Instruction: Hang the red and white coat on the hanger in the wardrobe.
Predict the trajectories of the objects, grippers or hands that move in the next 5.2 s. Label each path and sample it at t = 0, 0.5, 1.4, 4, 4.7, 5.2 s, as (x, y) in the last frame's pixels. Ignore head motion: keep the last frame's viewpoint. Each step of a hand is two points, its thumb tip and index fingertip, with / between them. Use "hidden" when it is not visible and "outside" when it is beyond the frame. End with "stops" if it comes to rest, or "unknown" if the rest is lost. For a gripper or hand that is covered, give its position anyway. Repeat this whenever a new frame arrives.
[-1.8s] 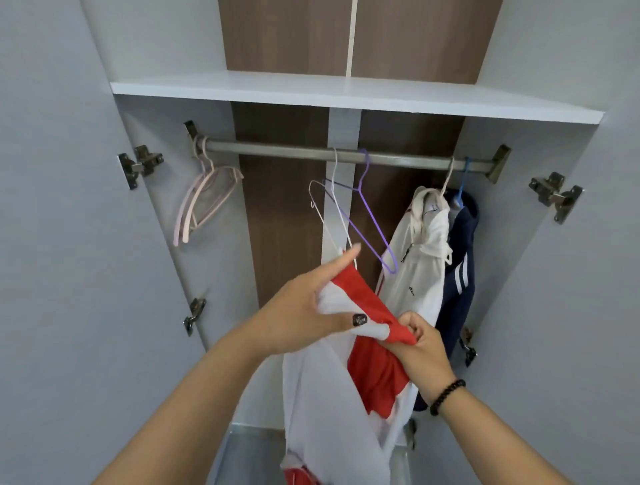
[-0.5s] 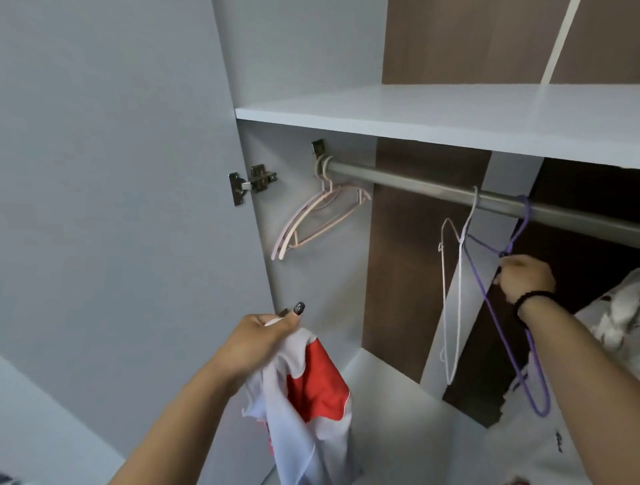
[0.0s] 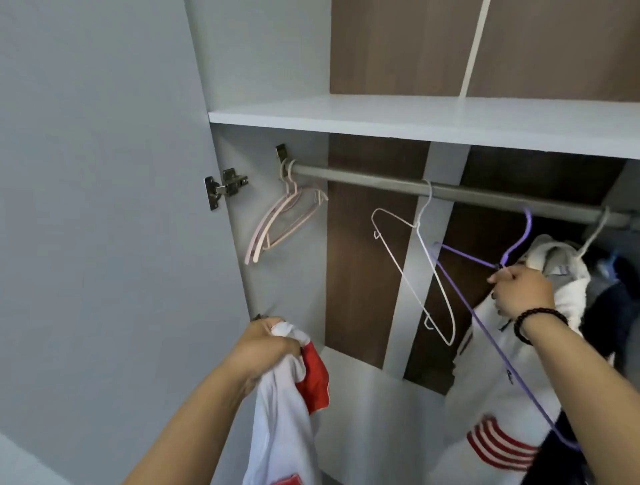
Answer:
red and white jacket: (285, 405) (259, 482) outside outside outside (268, 468)
purple plastic hanger: (505, 305) outside outside (41, 420) (125, 426) (236, 399)
left hand: (297, 358)/(297, 349) (301, 365)/(285, 361) (267, 390)/(259, 384) (46, 355)/(86, 353) (121, 349)/(65, 340) (215, 332)/(162, 348)
right hand: (502, 276)/(486, 283) outside outside (186, 429)/(139, 466) (440, 414)/(455, 426) (442, 356)/(468, 362)

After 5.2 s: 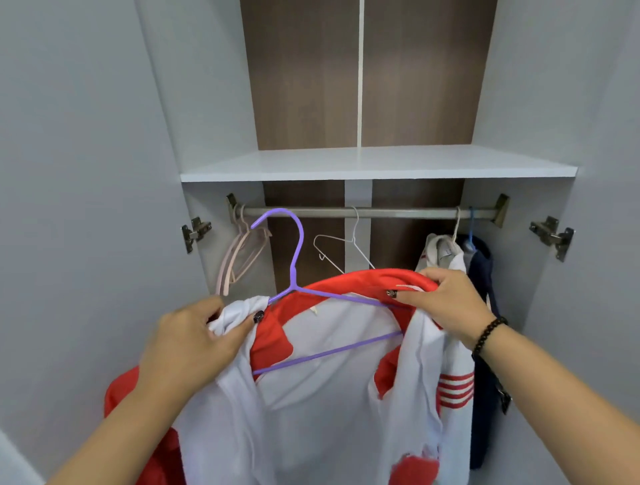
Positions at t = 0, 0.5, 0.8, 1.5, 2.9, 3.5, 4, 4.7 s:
red and white jacket: (310, 390) (324, 393) (332, 423) outside (455, 336) (434, 321) (402, 305) (401, 300)
purple plastic hanger: (305, 315) (320, 320) (328, 347) (452, 389) (460, 259) (446, 245) (417, 237) (414, 240)
left hand: (251, 319)/(221, 334) (279, 322)/(240, 347) (282, 349)/(257, 367) (444, 395)/(449, 379) (442, 290)/(441, 285) (425, 274)/(420, 269) (382, 277)/(387, 269) (396, 294)/(391, 298)
right hand: (391, 295)/(404, 294) (358, 299)/(362, 290) (379, 339)/(382, 345) (472, 402)/(457, 358) (461, 263)/(456, 266) (447, 248)/(438, 249) (418, 244)/(415, 244) (409, 269)/(418, 248)

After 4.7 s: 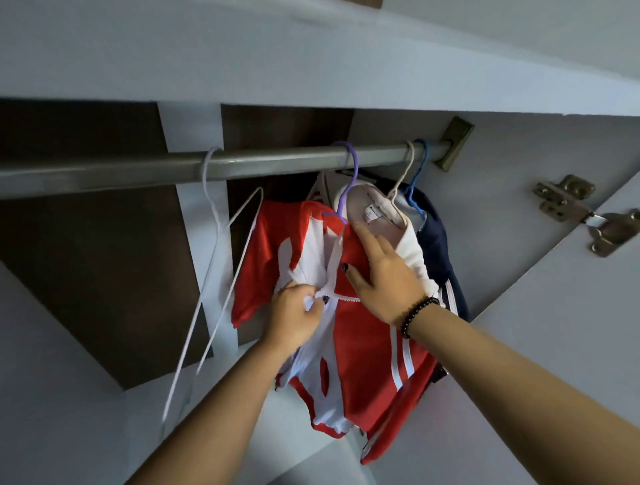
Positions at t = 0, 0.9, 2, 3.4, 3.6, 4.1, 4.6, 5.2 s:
red and white jacket: (340, 320) (353, 386) (409, 403) outside outside outside outside outside
left hand: (318, 300)/(311, 309) (315, 376)/(324, 364) outside outside outside outside outside outside
right hand: (349, 268)/(355, 224) (289, 441)/(321, 469) outside outside outside outside outside outside

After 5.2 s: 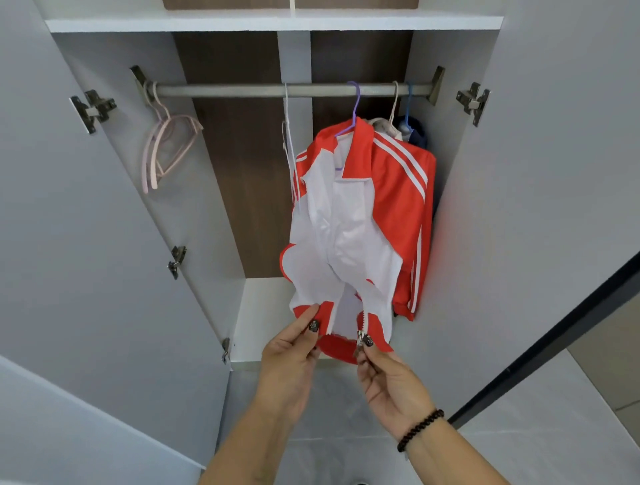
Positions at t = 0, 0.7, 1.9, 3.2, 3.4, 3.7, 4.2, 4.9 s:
red and white jacket: (357, 230) (336, 232) (341, 231) (341, 223) (341, 221) (348, 211) (360, 203) (346, 190)
left hand: (318, 330)/(324, 310) (306, 330)/(305, 310) (312, 350)/(314, 330) (271, 361)/(275, 349) (267, 362)/(273, 347) (262, 375)/(269, 358) (315, 271)/(311, 267) (307, 237)/(301, 239)
right hand: (362, 348)/(357, 344) (318, 352)/(315, 341) (326, 351)/(323, 352) (307, 304)/(308, 304) (304, 294)/(304, 293) (317, 252)/(318, 252) (310, 246)/(316, 252) (317, 189)/(318, 188)

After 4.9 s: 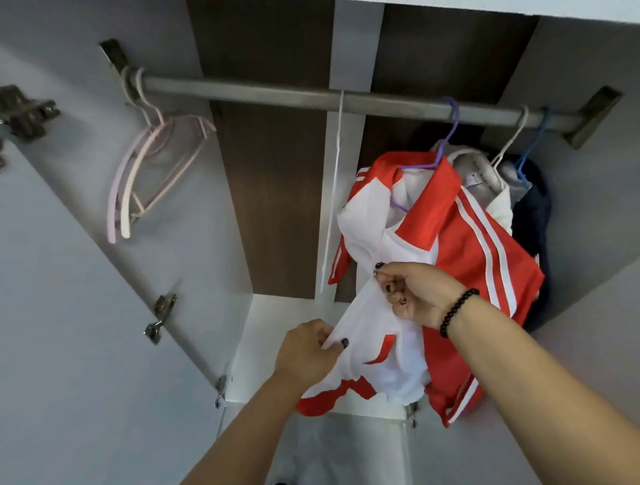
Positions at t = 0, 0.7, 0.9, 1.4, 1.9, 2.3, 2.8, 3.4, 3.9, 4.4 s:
red and white jacket: (420, 280) (404, 271) (393, 269) (385, 258) (398, 241) (424, 220) (431, 220) (413, 234) (390, 270) (415, 292)
left hand: (346, 336)/(337, 337) (351, 310)/(342, 314) (352, 318)/(344, 322) (364, 268)/(362, 267) (358, 250)/(357, 242) (407, 184)/(416, 180) (436, 183)/(439, 188) (430, 205)/(421, 219) (352, 208)/(369, 192) (391, 265)/(410, 265)
right hand: (374, 274)/(378, 280) (394, 253)/(390, 252) (403, 238)/(395, 243) (389, 247)/(384, 250) (370, 247)/(371, 248) (471, 181)/(460, 190) (434, 226)/(452, 243) (422, 257)/(430, 272) (426, 214)/(429, 224) (481, 288)/(477, 287)

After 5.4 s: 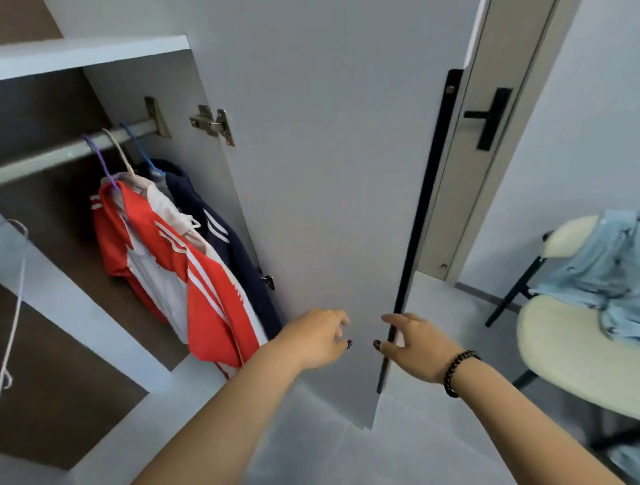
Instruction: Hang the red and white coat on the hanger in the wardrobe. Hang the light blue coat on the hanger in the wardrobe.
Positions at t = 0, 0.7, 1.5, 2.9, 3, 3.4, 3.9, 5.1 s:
light blue fleece coat: (605, 270) (605, 270) (605, 270) (608, 281) (610, 281) outside (615, 278) (510, 357)
left hand: (343, 337)/(350, 322) (597, 371)/(602, 354) outside outside outside outside/(638, 206) outside (639, 343)/(617, 315)
right hand: (374, 339)/(381, 312) outside outside outside outside outside outside outside/(630, 268)

